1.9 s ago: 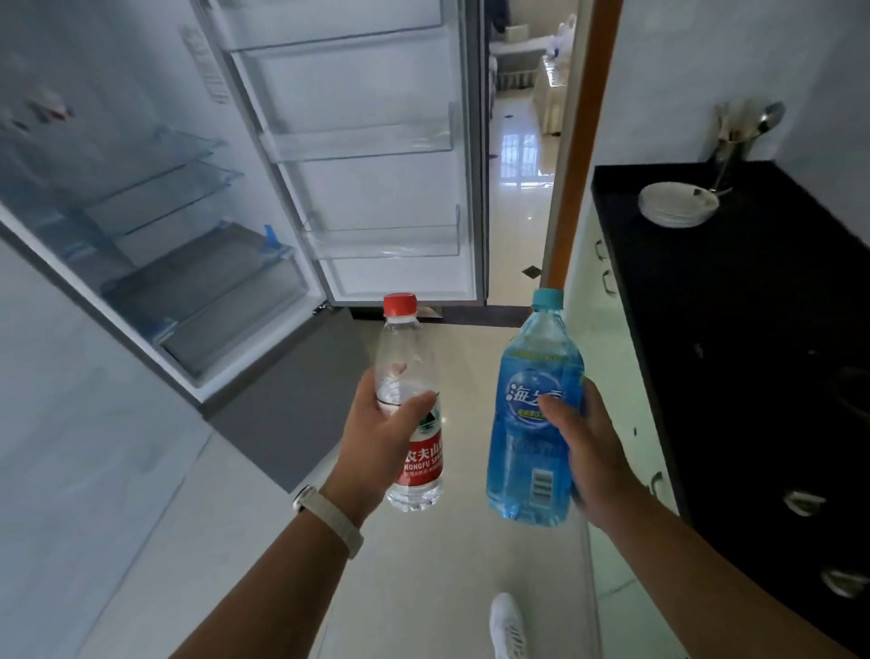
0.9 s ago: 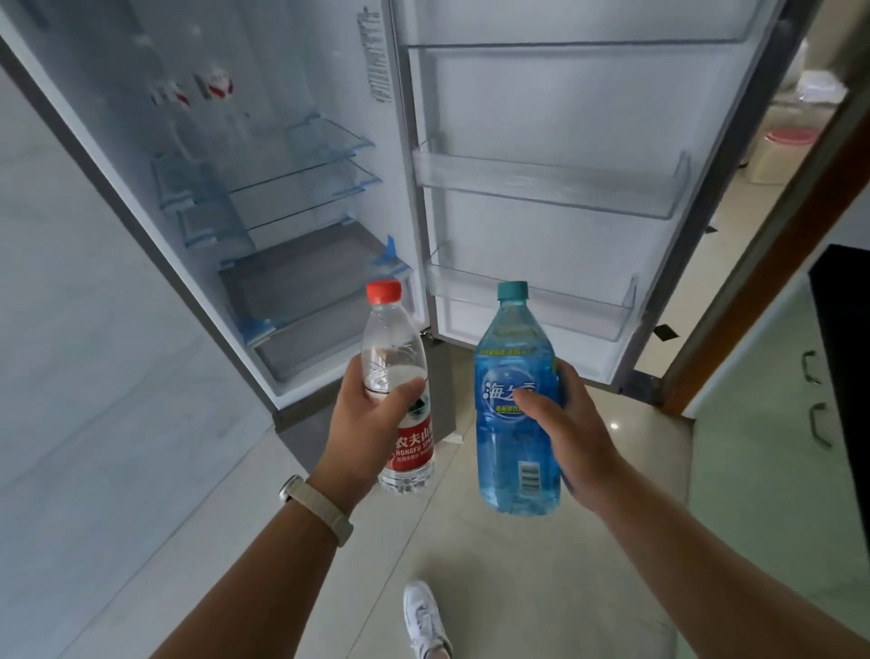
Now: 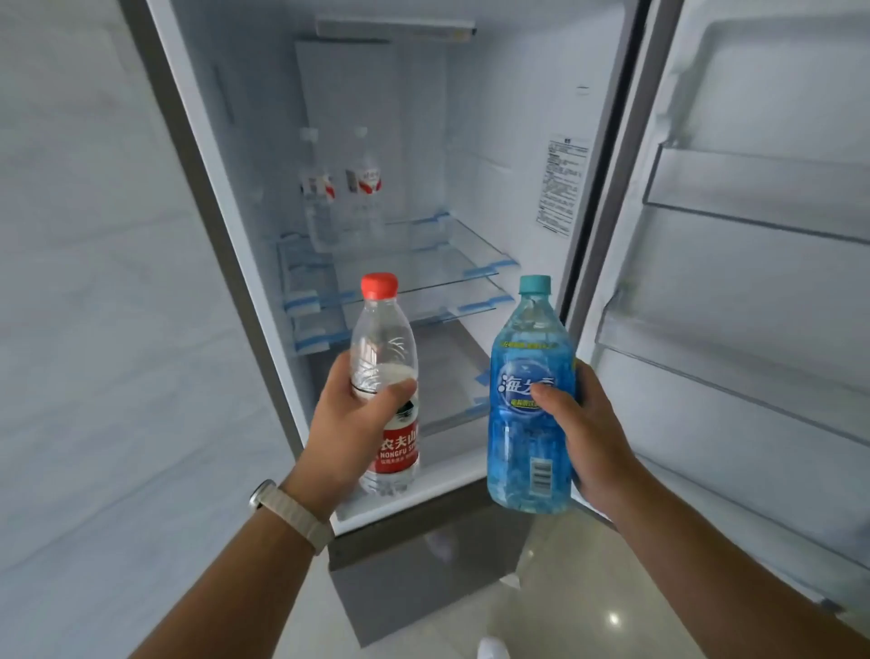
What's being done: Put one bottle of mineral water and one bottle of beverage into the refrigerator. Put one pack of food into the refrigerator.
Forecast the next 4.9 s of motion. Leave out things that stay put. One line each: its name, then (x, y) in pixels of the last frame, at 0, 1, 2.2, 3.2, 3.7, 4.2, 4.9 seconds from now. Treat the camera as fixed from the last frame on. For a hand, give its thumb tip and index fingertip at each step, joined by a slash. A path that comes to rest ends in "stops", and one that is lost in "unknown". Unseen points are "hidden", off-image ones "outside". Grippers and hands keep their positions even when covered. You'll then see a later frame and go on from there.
red-capped mineral water bottle: (386, 386) (341, 209) (325, 195) (325, 198) (325, 198) (325, 198) hidden
blue beverage bottle: (531, 399) (420, 221) (381, 199) (382, 199) (382, 199) (382, 199) hidden
left hand: (409, 382)/(390, 355) (358, 201)/(331, 190) (347, 198)/(313, 191) (374, 272)/(357, 262) (372, 326)/(354, 308) (247, 468)/(214, 441) unknown
right hand: (531, 392)/(534, 363) (416, 212)/(424, 199) (365, 213)/(389, 178) (406, 255)/(405, 247) (400, 306)/(391, 298) (297, 411)/(282, 392) unknown

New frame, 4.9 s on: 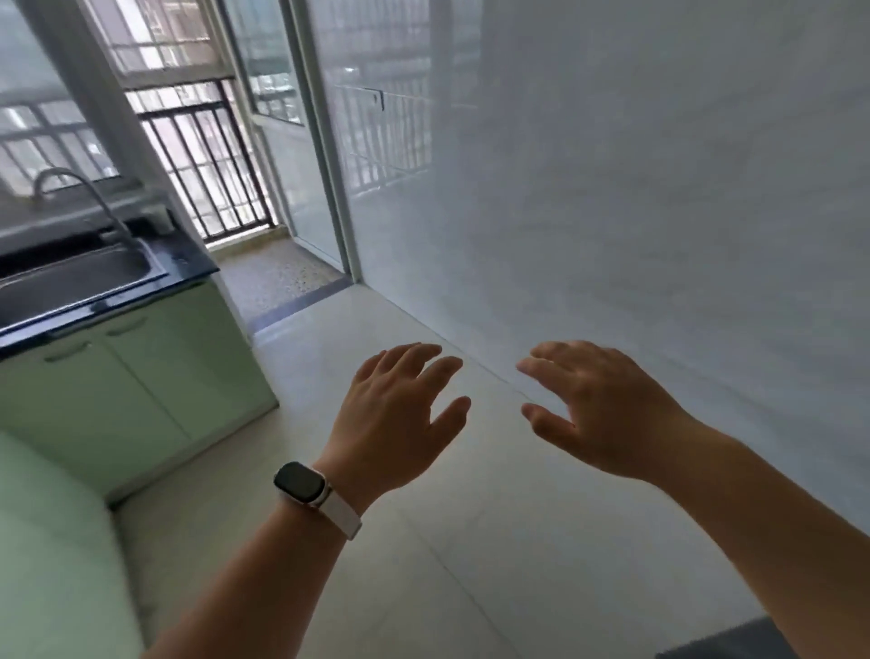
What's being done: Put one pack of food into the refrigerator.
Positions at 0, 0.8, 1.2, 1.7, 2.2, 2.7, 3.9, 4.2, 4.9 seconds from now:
left hand: (465, 396)/(455, 362) (224, 358)/(212, 349) (75, 380)/(49, 382) outside outside outside outside outside outside
right hand: (527, 408)/(529, 380) (259, 333)/(253, 322) (137, 335)/(118, 327) outside outside outside outside outside outside

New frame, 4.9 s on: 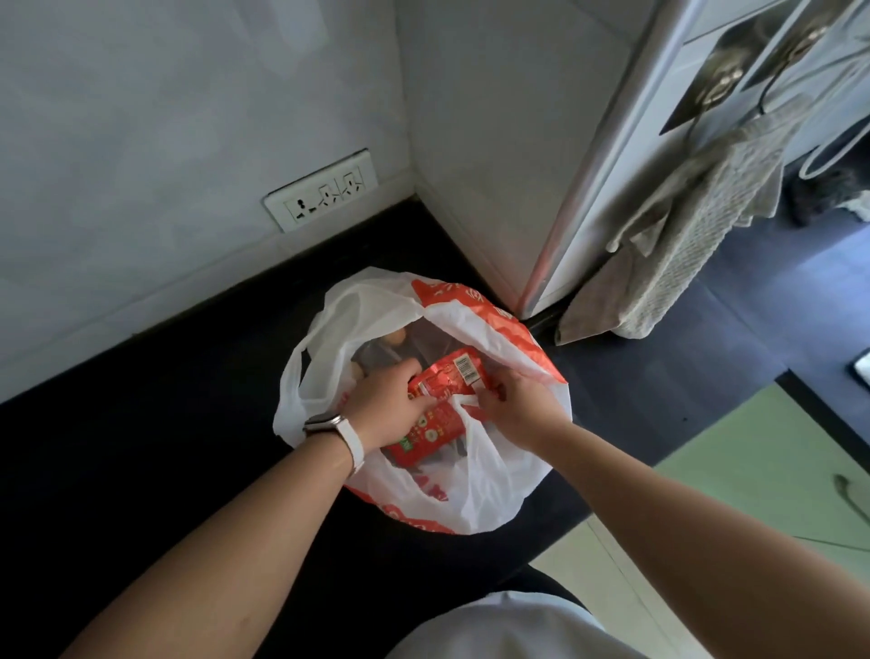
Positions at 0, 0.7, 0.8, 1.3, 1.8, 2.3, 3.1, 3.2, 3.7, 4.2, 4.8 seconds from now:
red food packet: (438, 405) (427, 377) (436, 379) (495, 392) (428, 574) outside hidden hidden hidden hidden hidden
left hand: (439, 393)/(420, 392) (407, 383)/(391, 371) (409, 381)/(400, 365) (459, 398)/(451, 378) (402, 598)/(380, 571) outside unknown
right hand: (476, 381)/(476, 367) (472, 346)/(481, 340) (477, 341)/(488, 326) (518, 362)/(524, 326) (442, 534)/(434, 492) outside unknown

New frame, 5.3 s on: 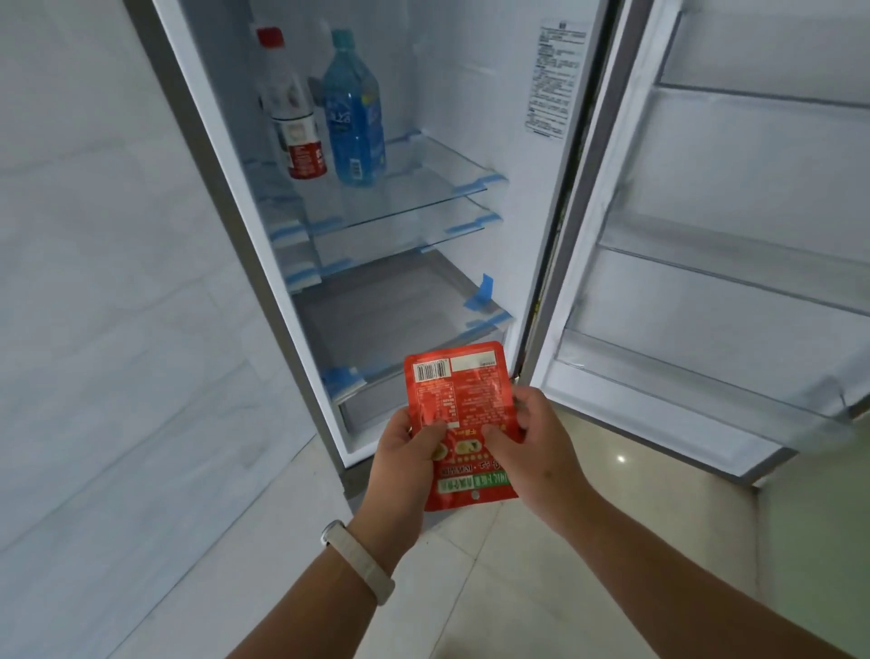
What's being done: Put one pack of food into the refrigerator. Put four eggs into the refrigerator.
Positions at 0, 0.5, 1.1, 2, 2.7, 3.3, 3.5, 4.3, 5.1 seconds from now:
red food packet: (462, 425) (437, 377) (408, 323) (381, 304) (381, 314) (382, 314) (382, 314) (382, 314) hidden
left hand: (439, 413)/(441, 406) (419, 370)/(420, 368) (392, 319)/(387, 316) (372, 308)/(372, 300) (373, 316)/(371, 320) (377, 320)/(370, 317) (381, 324)/(369, 312) (325, 425)/(297, 422) unknown
right hand: (478, 420)/(492, 396) (452, 370)/(460, 354) (415, 315)/(419, 306) (390, 301)/(392, 295) (391, 309)/(394, 304) (409, 314)/(407, 308) (412, 315)/(407, 306) (348, 395)/(331, 385) outside

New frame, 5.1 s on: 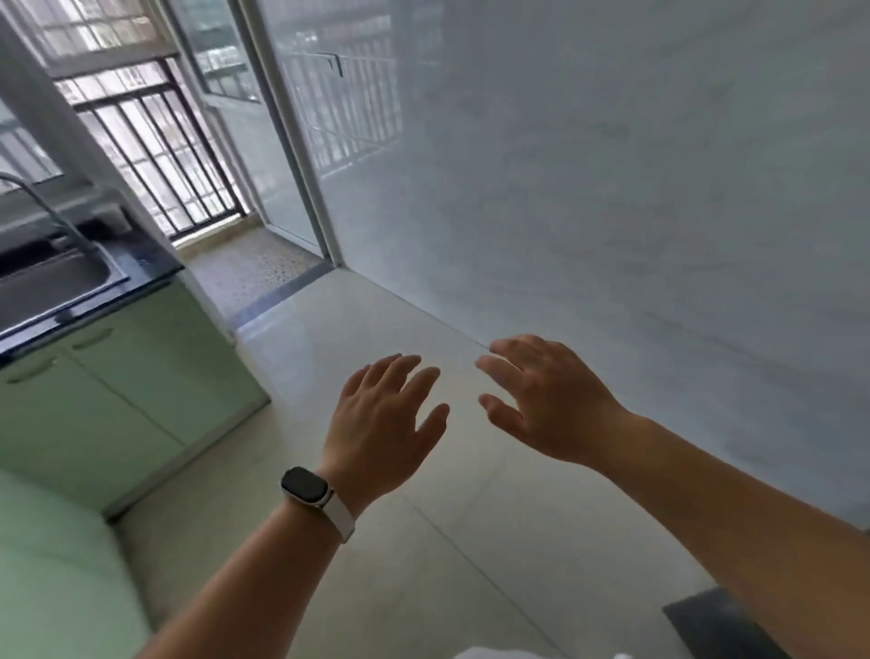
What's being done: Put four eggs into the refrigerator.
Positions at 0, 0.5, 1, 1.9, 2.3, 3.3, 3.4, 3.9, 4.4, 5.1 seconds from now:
left hand: (441, 405)/(429, 376) (297, 403)/(285, 387) (228, 347)/(209, 347) outside outside outside outside outside outside outside
right hand: (488, 397)/(491, 369) (331, 381)/(331, 361) (258, 319)/(249, 316) outside outside outside outside outside outside outside

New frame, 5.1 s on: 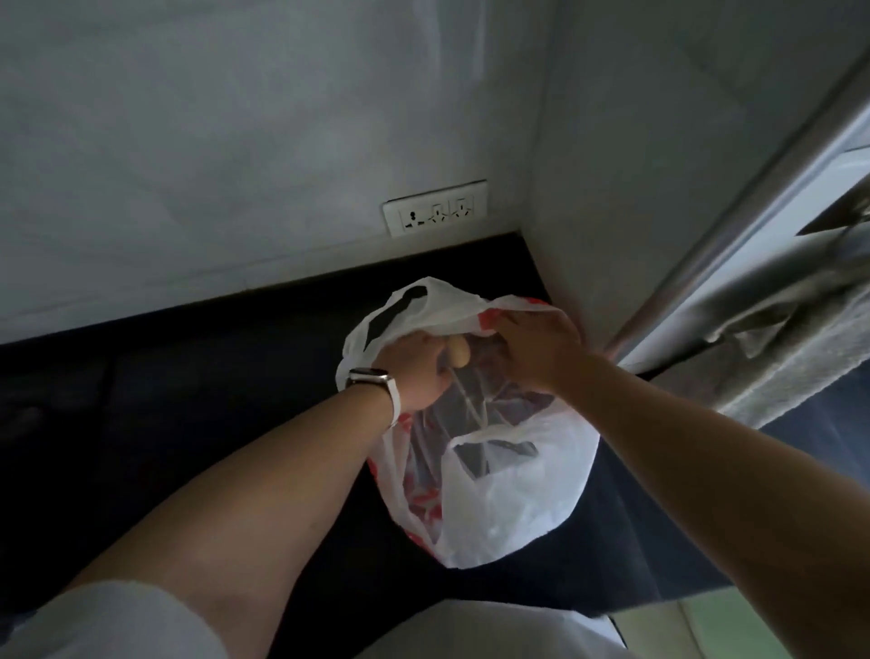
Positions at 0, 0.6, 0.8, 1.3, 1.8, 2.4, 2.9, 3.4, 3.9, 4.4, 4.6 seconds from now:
light brown egg: (457, 351) (456, 349) (458, 347) (458, 350) (461, 346) (432, 363) (393, 391) (408, 422) (272, 598) outside outside
light brown egg: (481, 321) (479, 318) (477, 316) (477, 330) (492, 330) (498, 364) (494, 386) (509, 384) (404, 477) outside outside
left hand: (451, 365)/(451, 357) (462, 344)/(451, 330) (466, 346)/(454, 328) (469, 357)/(464, 335) (473, 357)/(466, 337) (449, 374)/(449, 357) (417, 404)/(416, 386) (447, 418)/(438, 400) (311, 571)/(283, 557) outside outside
right hand: (483, 357)/(490, 326) (488, 344)/(488, 306) (476, 342)/(487, 300) (471, 345)/(480, 318) (471, 343)/(490, 320) (477, 378)/(490, 363) (461, 401)/(471, 388) (479, 404)/(485, 393) (370, 528)/(381, 509) outside outside

